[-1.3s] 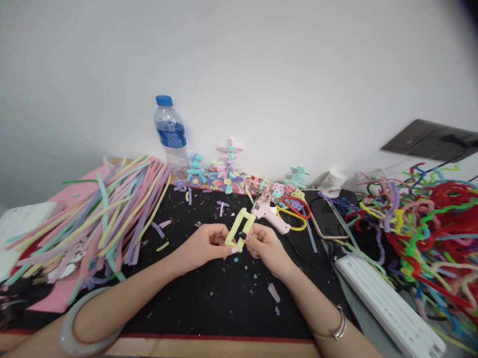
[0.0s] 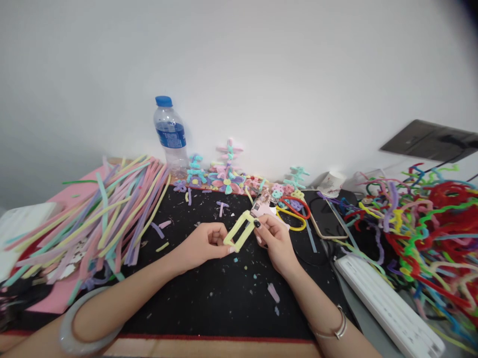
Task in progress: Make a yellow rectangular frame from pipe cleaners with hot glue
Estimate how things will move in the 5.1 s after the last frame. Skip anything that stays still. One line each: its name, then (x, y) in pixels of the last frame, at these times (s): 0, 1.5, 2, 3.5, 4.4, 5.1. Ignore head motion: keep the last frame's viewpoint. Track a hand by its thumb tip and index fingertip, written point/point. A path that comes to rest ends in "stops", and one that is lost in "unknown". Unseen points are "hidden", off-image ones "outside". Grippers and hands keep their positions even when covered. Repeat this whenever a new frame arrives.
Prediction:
yellow pipe cleaner rectangular frame: (240, 232) (244, 236) (244, 236) (255, 218) stops
left hand: (236, 250)/(228, 247) (234, 251)/(226, 244) (235, 251)/(223, 242) (223, 218)/(223, 216) (210, 205)/(220, 201) (224, 225)/(225, 203)
right hand: (257, 222)/(257, 230) (258, 224)/(258, 227) (258, 223)/(258, 227) (271, 213)/(271, 216) stops

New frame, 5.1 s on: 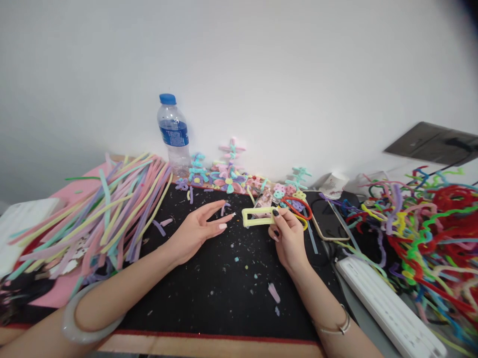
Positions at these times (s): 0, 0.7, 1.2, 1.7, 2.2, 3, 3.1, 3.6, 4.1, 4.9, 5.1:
yellow pipe cleaner rectangular frame: (259, 216) (259, 217) (259, 216) (258, 217) (257, 219) (247, 223) (247, 223) (246, 223) (248, 222) (245, 224) (244, 224)
left hand: (227, 224)/(228, 202) (226, 224)/(229, 206) (226, 224)/(230, 210) (223, 213)/(230, 208) (226, 221)/(228, 210) (233, 234)/(236, 241) (233, 234)/(236, 240) (232, 232)/(234, 239) (233, 238)/(238, 234) (231, 233)/(229, 238) (232, 233)/(229, 239)
right hand: (275, 212)/(275, 216) (275, 213)/(275, 217) (274, 213)/(275, 217) (275, 213)/(274, 217) (272, 214)/(273, 218) (264, 218)/(262, 222) (264, 219)/(263, 223) (264, 219)/(263, 223) (265, 218)/(264, 221) (262, 221)/(261, 224) (261, 221)/(260, 224)

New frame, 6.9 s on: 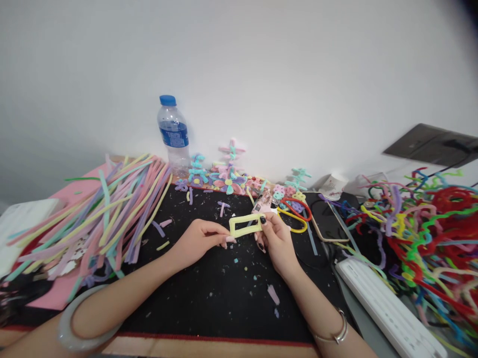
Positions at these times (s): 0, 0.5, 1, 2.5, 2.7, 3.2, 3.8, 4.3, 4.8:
yellow pipe cleaner rectangular frame: (246, 225) (248, 225) (256, 218) (254, 219) (253, 220) (252, 221) (249, 222) (243, 229) (245, 220)
left hand: (233, 238)/(232, 243) (233, 241)/(231, 247) (234, 244)/(234, 253) (225, 224)/(212, 236) (224, 223)/(220, 234) (220, 217)/(221, 218) (229, 227)/(230, 231) (233, 241)/(230, 249) (229, 225)/(231, 234)
right hand: (262, 218)/(260, 221) (264, 217)/(261, 222) (271, 215)/(268, 218) (270, 215)/(267, 219) (270, 215)/(267, 219) (269, 216)/(267, 221) (267, 217)/(264, 222) (260, 222)/(258, 225) (261, 220)/(261, 223)

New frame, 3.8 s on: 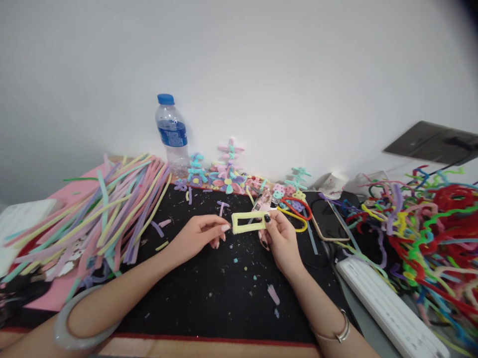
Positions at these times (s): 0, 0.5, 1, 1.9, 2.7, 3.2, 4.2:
yellow pipe cleaner rectangular frame: (249, 222) (242, 228) (245, 220) (243, 220) (242, 221) (240, 222) (236, 222)
left hand: (228, 227)/(230, 231) (233, 241)/(229, 249) (228, 224)/(230, 234) (227, 222)/(229, 233) (227, 223)/(230, 231) (226, 223)/(227, 232) (221, 213)/(223, 218)
right hand: (266, 216)/(264, 221) (259, 222)/(258, 225) (261, 220)/(261, 222) (258, 223)/(259, 224) (259, 222)/(258, 224) (257, 222)/(254, 224) (251, 226)/(251, 235)

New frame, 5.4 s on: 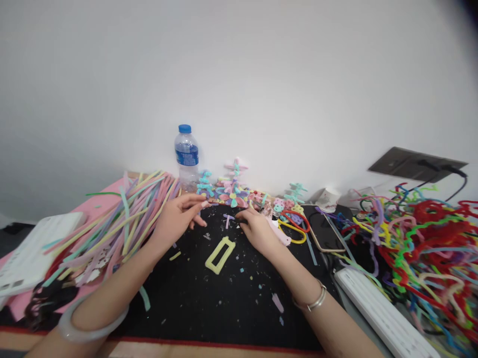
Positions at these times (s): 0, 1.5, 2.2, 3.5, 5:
short purple pipe cleaner piece: hidden hidden (251, 223) (224, 253) (231, 250)
right hand: (243, 224)/(234, 219) (260, 223)/(253, 218) (260, 230)/(254, 229) (235, 258)/(234, 262) (238, 256)/(234, 259)

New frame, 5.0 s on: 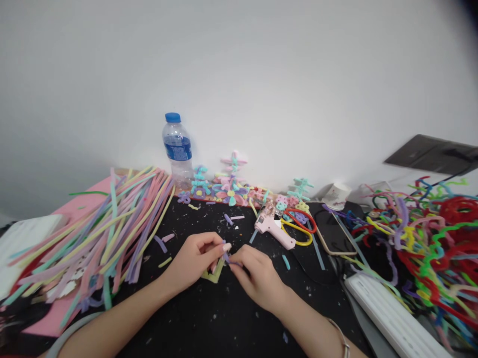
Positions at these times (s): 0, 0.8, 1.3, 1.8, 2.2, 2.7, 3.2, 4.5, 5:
yellow pipe cleaner rectangular frame: (214, 267) (214, 267) (214, 267) (214, 267) (214, 267) (214, 267) (214, 267) (217, 259) (231, 251)
short purple pipe cleaner piece: (226, 257) (236, 261) (235, 261) (235, 254) (233, 254) (233, 251) (233, 250) (240, 245) (232, 249)
left hand: (230, 245)/(222, 258) (236, 268)/(233, 268) (227, 261)/(233, 265) (228, 252)/(229, 261) (229, 253)/(233, 261) (227, 249)/(230, 259) (227, 248)/(229, 257) (217, 250)/(214, 252) (228, 246)/(230, 252)
right hand: (235, 264)/(230, 268) (245, 251)/(248, 266) (240, 253)/(245, 267) (242, 250)/(244, 263) (242, 252)/(237, 260) (240, 253)/(237, 256) (239, 253)/(234, 252) (243, 248)/(240, 244) (242, 250)/(238, 250)

